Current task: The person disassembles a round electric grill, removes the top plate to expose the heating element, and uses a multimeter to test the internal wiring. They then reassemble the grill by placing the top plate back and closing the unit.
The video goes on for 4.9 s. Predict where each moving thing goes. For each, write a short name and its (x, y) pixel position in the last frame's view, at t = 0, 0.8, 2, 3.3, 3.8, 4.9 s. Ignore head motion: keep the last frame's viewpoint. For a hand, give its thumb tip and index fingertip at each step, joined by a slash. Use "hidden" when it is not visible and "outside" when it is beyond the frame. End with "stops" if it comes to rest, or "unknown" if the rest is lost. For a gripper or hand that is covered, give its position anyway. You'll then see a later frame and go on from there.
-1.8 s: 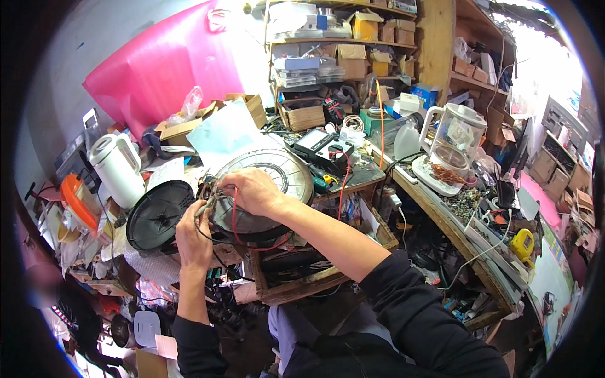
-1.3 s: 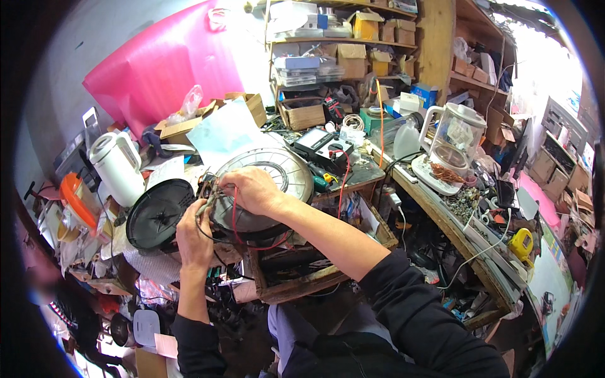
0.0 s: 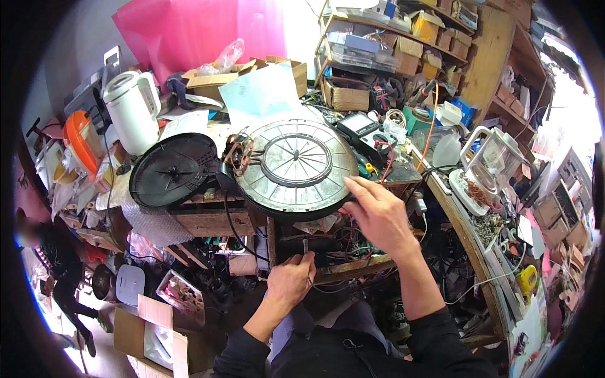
right hand: (347, 206)/(348, 180) (322, 201)/(336, 163) (290, 200)/(295, 167) (287, 209)/(290, 178) (292, 210)/(296, 178) (304, 216)/(306, 176)

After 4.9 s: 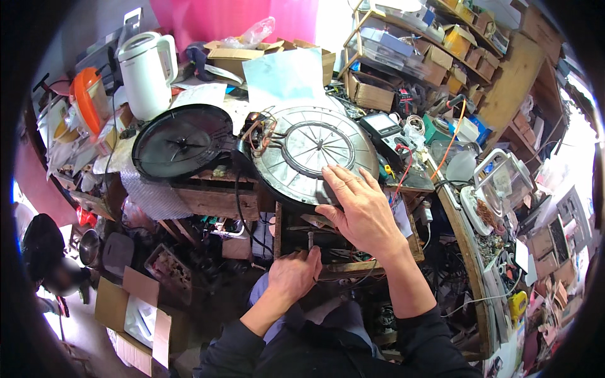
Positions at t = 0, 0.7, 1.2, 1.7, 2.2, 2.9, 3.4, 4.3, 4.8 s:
right hand: (320, 209)/(328, 168) (317, 214)/(326, 175) (314, 214)/(323, 175) (311, 214)/(321, 176) (309, 214)/(319, 174) (296, 209)/(302, 169) (294, 210)/(299, 170) (302, 209)/(308, 171) (298, 207)/(303, 166)

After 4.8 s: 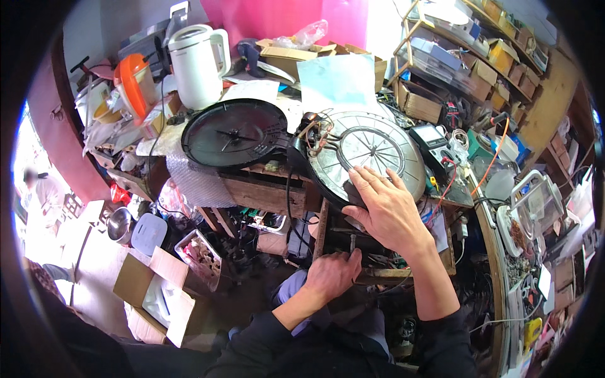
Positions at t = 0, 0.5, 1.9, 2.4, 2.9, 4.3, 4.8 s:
red portable radio: hidden hidden (490, 305) (463, 277) (466, 204) (438, 127) (444, 131)
white charging cable: hidden hidden (434, 293) (434, 293) (434, 293) (434, 293) (468, 249)
left hand: (357, 264)/(355, 255) (352, 264)/(349, 259) (342, 252)/(341, 245) (347, 257)/(346, 252) (346, 260)/(345, 253) (353, 264)/(348, 260) (348, 256)/(348, 250)
right hand: (347, 209)/(356, 170) (341, 212)/(354, 176) (410, 238)/(437, 210) (450, 290)/(480, 258) (451, 218)/(481, 181) (439, 153)/(444, 137) (472, 253)/(457, 261)

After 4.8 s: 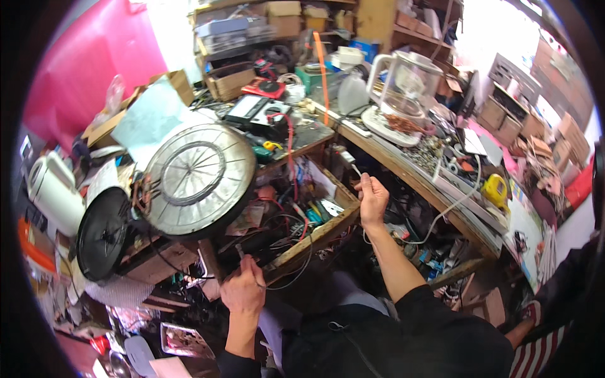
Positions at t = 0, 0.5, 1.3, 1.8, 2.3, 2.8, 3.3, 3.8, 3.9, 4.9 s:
white charging cable: (358, 173) (360, 193) (366, 184) (369, 179) (363, 216) (283, 213) stops
left hand: (252, 263)/(249, 258) (246, 264)/(243, 258) (265, 267)/(257, 266) (270, 264)/(261, 260) (265, 260)/(257, 264) stops
right hand: (365, 173)/(357, 189) (347, 195)/(338, 198) (340, 178)/(332, 184) (345, 185)/(339, 189) (338, 228)/(334, 231) (320, 290)/(309, 282) (242, 223)/(225, 199) (239, 218)/(221, 202) (240, 217)/(225, 199) (221, 221)/(212, 193)

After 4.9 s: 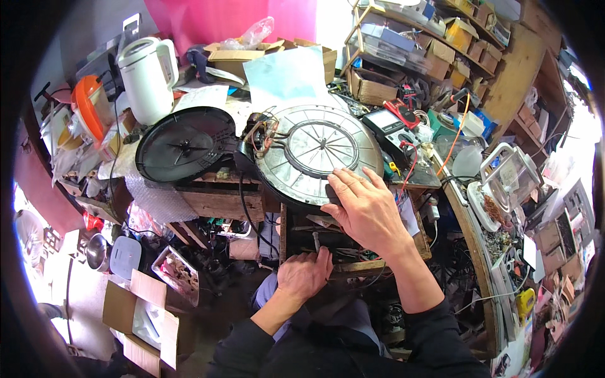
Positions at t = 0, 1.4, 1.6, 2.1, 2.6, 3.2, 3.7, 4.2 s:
right hand: (326, 206)/(333, 177) (310, 205)/(318, 171) (308, 205)/(314, 171) (308, 202)/(316, 179) (308, 202)/(314, 180) (327, 185)/(326, 171) (349, 167)/(344, 163) (356, 167)/(350, 163)

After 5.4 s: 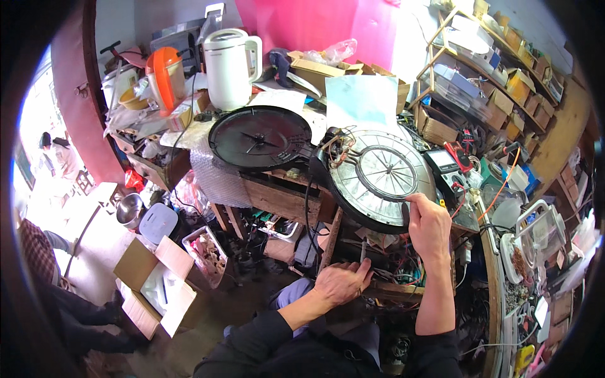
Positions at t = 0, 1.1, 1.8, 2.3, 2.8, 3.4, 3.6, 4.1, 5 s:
black round grill cover: (260, 139) (260, 139) (260, 139) (260, 139) (260, 139) (255, 125) (252, 113) (257, 101) (267, 91)
black multimeter probe: (364, 252) (373, 266) (376, 264) (376, 264) (376, 264) (376, 264) (376, 264) (376, 264) hidden
left hand: (369, 275)/(367, 260) (354, 275)/(373, 252) (356, 272)/(363, 259) (346, 258)/(352, 247) (242, 151)/(245, 159) (240, 143)/(243, 143) (240, 140)/(239, 140) (250, 141)/(246, 131) (255, 149)/(250, 132)
right hand: (415, 203)/(412, 199) (414, 203)/(411, 198) (419, 200)/(413, 193) (417, 204)/(412, 195) (416, 200)/(411, 196) (429, 211)/(424, 207) (424, 209)/(420, 205) (413, 201)/(411, 196) (332, 132)/(327, 126)

